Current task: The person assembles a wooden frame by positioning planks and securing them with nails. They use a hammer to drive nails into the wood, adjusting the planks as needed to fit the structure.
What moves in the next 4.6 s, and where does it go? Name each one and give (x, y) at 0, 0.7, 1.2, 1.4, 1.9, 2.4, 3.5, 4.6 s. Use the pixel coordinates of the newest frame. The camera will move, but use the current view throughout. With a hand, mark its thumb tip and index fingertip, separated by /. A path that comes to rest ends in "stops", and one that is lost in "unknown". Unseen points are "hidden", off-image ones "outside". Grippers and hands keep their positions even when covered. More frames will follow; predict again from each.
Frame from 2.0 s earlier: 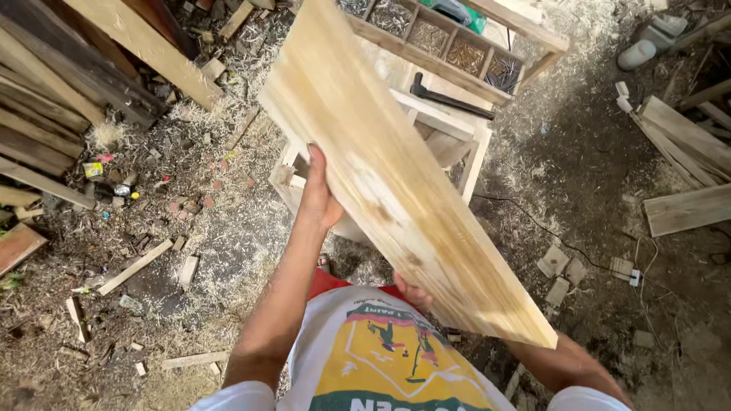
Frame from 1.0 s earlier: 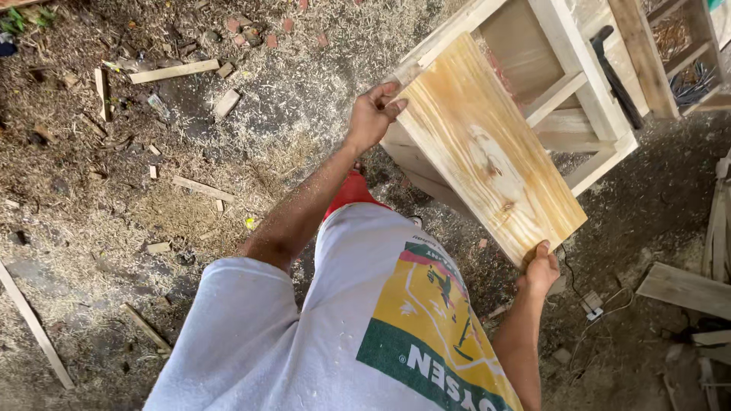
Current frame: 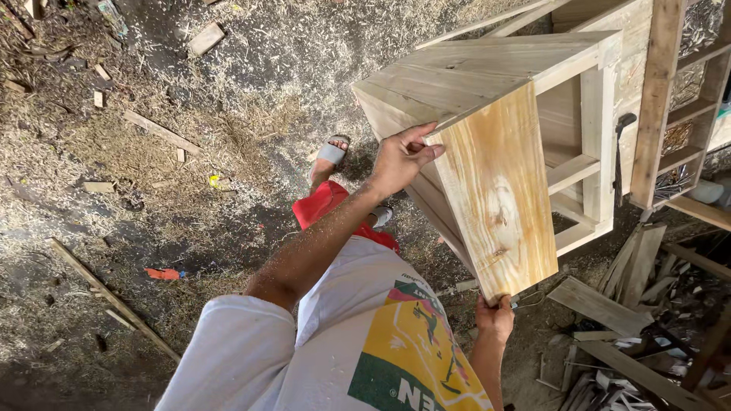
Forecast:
wide knotted wooden plank: (497, 192) (499, 194) (497, 188) (496, 183) (491, 175) (477, 177) (483, 194) (690, 337)
left hand: (441, 152)/(435, 126) (441, 139)/(438, 116) (442, 133)/(438, 109) (441, 129)/(438, 104) (439, 124)/(437, 102) (431, 116)/(433, 97) (490, 209)/(503, 205) outside
right hand: (516, 289)/(507, 278) (512, 286)/(505, 275) (517, 278)/(509, 268) (517, 274)/(511, 263) (516, 274)/(513, 262) (506, 280)/(505, 268) (338, 294)/(333, 290) (275, 167)/(278, 162)

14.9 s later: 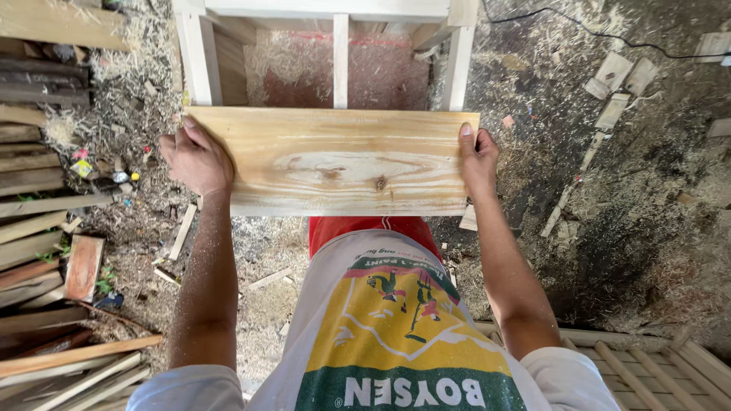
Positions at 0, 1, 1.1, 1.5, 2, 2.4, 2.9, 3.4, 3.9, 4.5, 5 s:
wide knotted wooden plank: (338, 162) (332, 155) (331, 155) (318, 156) (310, 152) (311, 157) (313, 160) (321, 167) (321, 167) (308, 168) (314, 164)
black claw hammer: outside outside outside outside outside outside outside outside outside outside (201, 94)
small metal nail: hidden hidden hidden hidden hidden hidden hidden (420, 2) (274, 120) (173, 121) (179, 117)
left hand: (187, 117)/(196, 135) (337, 111)/(294, 117) (337, 111)/(294, 117) (337, 111)/(296, 117) (337, 114)/(294, 119) (337, 117)/(294, 124) (340, 117)/(306, 119) (433, 13)/outside (274, 121)/(262, 112) (172, 119)/(168, 116) (186, 105)/(185, 108)
right hand: (466, 127)/(458, 139) (549, 122)/(544, 127) (537, 104)/(534, 109) outside outside outside outside outside outside (313, 9)/(314, 10) (235, 91)/(236, 76)

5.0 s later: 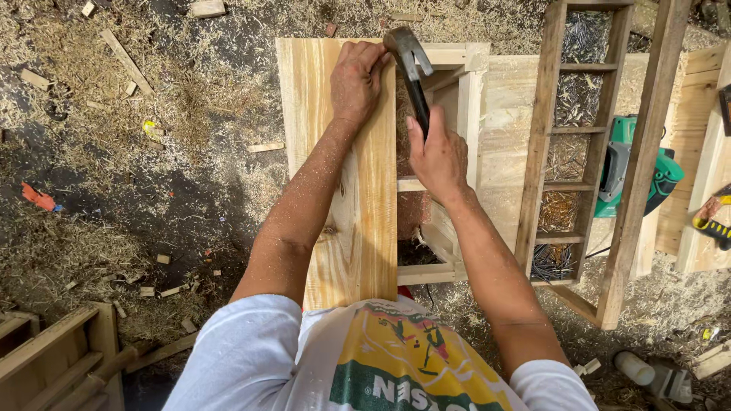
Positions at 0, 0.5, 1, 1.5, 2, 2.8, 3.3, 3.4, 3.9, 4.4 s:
black claw hammer: (416, 91) (428, 75) (430, 63) (441, 92) (443, 92) (559, 262) (559, 262) (559, 262) (509, 210) (522, 195)
small metal nail: hidden hidden hidden hidden hidden hidden hidden hidden (412, 217) (323, 61)
left hand: (391, 55)/(387, 52) (378, 53)/(382, 48) (360, 50)/(364, 38) (359, 51)/(365, 42) (359, 46)/(364, 37) (331, 133)/(325, 123) (386, 220)/(381, 204) (426, 251)/(430, 231) (403, 221)/(408, 212) (317, 64)/(319, 58)
right hand: (414, 117)/(423, 117) (424, 105)/(429, 109) (422, 112)/(425, 110) (421, 108)/(429, 98) (430, 121)/(441, 125) (547, 227)/(550, 230) (549, 235)/(552, 232) (510, 244)/(511, 243) (481, 212)/(498, 208) (514, 182)/(507, 181)

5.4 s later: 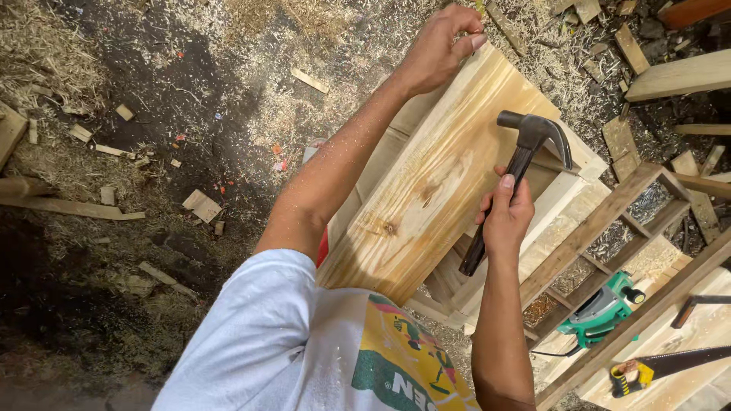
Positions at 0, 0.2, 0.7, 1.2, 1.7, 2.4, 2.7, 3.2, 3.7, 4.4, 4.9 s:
wide knotted wooden plank: (428, 183) (428, 183) (428, 183) (428, 183) (438, 180) (432, 181) (434, 183) (432, 165) (420, 151) (403, 144) (403, 144)
black claw hammer: (512, 177) (512, 171) (544, 149) (551, 141) (640, 235) (544, 116) (505, 112) (526, 278) (488, 288) stops
small metal nail: (481, 35) (500, 65) (495, 68) (486, 74) (477, 70) hidden hidden hidden hidden hidden hidden
left hand: (483, 39)/(478, 39) (494, 67)/(494, 61) (493, 70)/(491, 66) (487, 71)/(483, 66) (449, 82)/(439, 79) (452, 78)/(446, 79) (458, 73)/(450, 74) (446, 103)/(431, 108) (330, 220)/(325, 209) (283, 251)/(275, 227) (277, 246)/(270, 224)
right hand: (509, 176)/(494, 172) (506, 173)/(494, 167) (519, 160)/(524, 147) (520, 144)/(528, 133) (565, 199)/(567, 180) (512, 130)/(520, 124) (488, 119)/(501, 125) (512, 283)/(525, 283) (528, 310)/(530, 309) (539, 302)/(545, 301) (528, 305)/(530, 309)

